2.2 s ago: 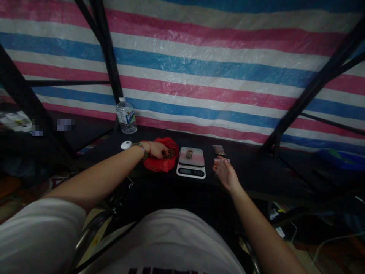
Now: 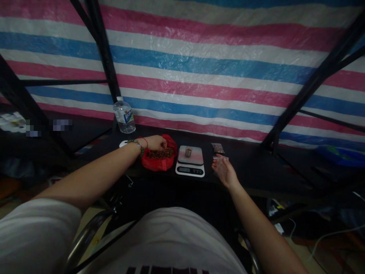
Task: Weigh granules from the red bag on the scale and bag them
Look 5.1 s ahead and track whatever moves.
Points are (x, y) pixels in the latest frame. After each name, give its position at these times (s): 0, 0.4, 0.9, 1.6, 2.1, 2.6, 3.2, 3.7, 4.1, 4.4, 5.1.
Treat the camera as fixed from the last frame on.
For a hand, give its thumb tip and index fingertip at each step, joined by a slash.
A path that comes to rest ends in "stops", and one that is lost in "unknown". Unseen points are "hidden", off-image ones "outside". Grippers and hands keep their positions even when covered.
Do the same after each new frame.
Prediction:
left hand: (163, 151)/(166, 150) (188, 145)/(189, 145) (189, 148)/(191, 148) (189, 148)/(191, 148) (189, 149)/(190, 148) (189, 146)/(192, 148) (189, 146)/(192, 147) (189, 144)/(193, 147) (190, 146)/(195, 147) (187, 144)/(193, 147) (184, 147)/(187, 148)

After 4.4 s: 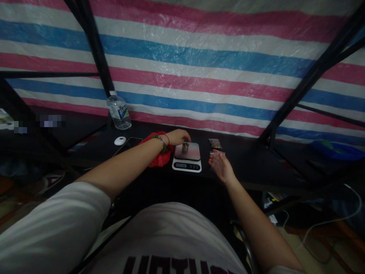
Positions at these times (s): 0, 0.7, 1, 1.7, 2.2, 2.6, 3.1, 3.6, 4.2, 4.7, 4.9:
left hand: (183, 140)/(190, 143) (181, 143)/(183, 144) (176, 138)/(182, 140) (165, 153)/(170, 152) (163, 154)/(168, 154) (163, 149)/(166, 151) (160, 149)/(165, 152) (173, 144)/(176, 144) (185, 142)/(189, 143) stops

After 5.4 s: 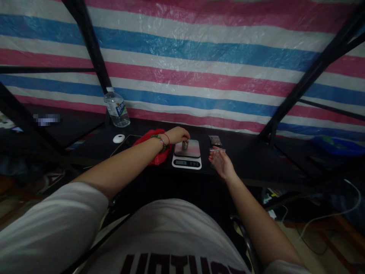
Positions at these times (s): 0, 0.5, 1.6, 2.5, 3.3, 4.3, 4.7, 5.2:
small clear measuring cup: (185, 145) (185, 145) (185, 145) (185, 145) (185, 144) (187, 138) stops

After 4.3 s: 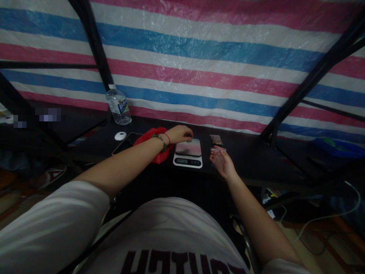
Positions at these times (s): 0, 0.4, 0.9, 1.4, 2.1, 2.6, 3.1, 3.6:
small clear zip bag: (218, 157) (218, 157) (218, 158) (217, 157) (218, 157) (218, 157) (186, 144) (174, 150)
left hand: (191, 140)/(192, 139) (192, 140)/(193, 139) (192, 142)/(194, 139) (192, 141)/(192, 138) (191, 142)/(192, 134) (162, 136)/(162, 137) (182, 154)/(184, 144) (169, 147)/(170, 140)
right hand: (221, 150)/(217, 148) (220, 150)/(216, 148) (220, 150)/(216, 148) (220, 150)/(216, 148) (220, 150)/(216, 148) (222, 149)/(218, 146) (187, 135)/(180, 129) (181, 151)/(179, 151)

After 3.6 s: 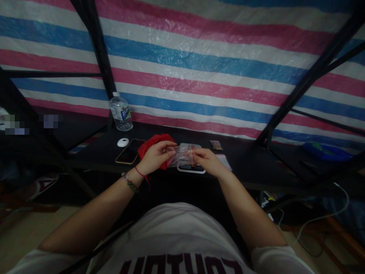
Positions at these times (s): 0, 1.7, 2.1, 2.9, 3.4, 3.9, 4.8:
small clear zip bag: (182, 156) (166, 148) (153, 150) stops
left hand: (177, 153)/(177, 146) (173, 152)/(169, 142) (160, 154)/(156, 147) (155, 155)/(154, 150) (158, 154)/(155, 148) stops

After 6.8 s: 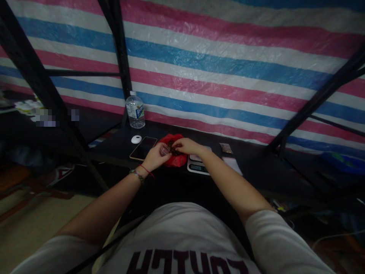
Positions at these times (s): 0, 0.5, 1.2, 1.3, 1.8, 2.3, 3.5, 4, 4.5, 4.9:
right hand: (177, 149)/(172, 149) (175, 153)/(171, 154) (175, 151)/(171, 152) (176, 150)/(172, 150) (188, 144)/(186, 143) (203, 146)/(201, 146) (204, 147)/(201, 146) (203, 143)/(200, 141) (174, 156)/(170, 155) (175, 150)/(172, 151)

